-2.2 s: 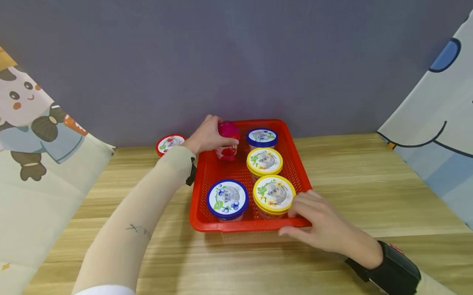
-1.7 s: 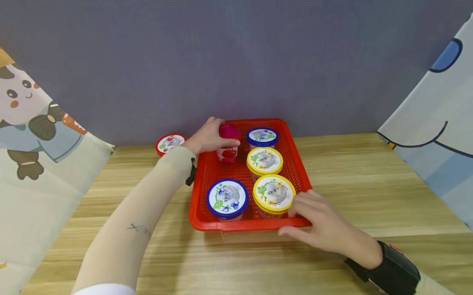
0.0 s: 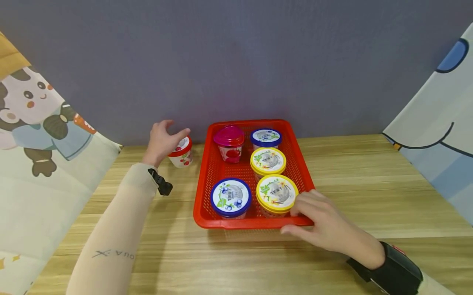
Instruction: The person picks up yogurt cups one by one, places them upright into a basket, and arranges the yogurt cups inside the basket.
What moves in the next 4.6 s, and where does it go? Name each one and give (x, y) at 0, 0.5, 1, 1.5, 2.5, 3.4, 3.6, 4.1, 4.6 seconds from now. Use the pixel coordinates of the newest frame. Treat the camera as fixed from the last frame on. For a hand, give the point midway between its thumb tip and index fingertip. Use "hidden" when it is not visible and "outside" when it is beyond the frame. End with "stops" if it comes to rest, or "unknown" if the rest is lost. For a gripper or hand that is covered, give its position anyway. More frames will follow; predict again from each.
yogurt cup with red-rimmed strawberry lid: (180, 152) (180, 150) (181, 150) (180, 149) (185, 141) (196, 128) (201, 128) (214, 128) (227, 129)
left hand: (180, 125) (181, 138) (182, 141) (180, 139) (186, 130) (200, 114) (206, 114) (219, 113) (232, 114)

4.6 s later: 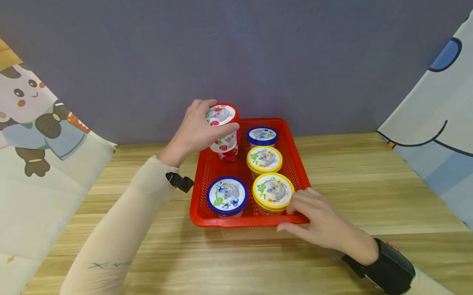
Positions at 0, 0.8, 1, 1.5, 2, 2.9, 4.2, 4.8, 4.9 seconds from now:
yogurt cup with red-rimmed strawberry lid: (222, 126) (232, 135) (233, 137) (236, 138) (237, 140) (232, 149) (233, 160) stops
left hand: (228, 113) (237, 122) (238, 123) (242, 125) (243, 127) (239, 139) (240, 154) (235, 159) (234, 160)

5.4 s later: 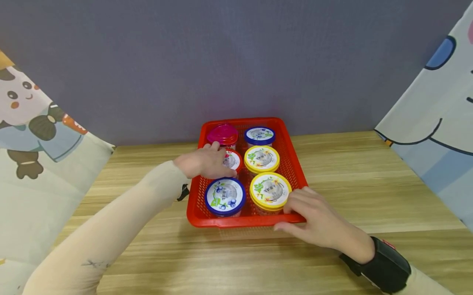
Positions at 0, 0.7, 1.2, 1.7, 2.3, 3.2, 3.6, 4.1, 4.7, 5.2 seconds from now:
left hand: (232, 163) (219, 163) (210, 170) (206, 179) (212, 199) (219, 218) stops

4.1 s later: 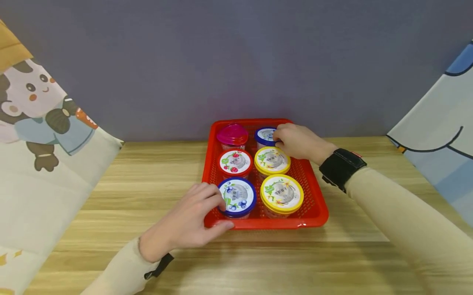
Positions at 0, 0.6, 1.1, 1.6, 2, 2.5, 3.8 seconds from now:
left hand: (229, 220) (230, 221) (229, 220) (231, 217) (231, 218) (231, 217) (231, 208)
right hand: (278, 145) (279, 145) (278, 147) (284, 145) (279, 152) (278, 157) (289, 183)

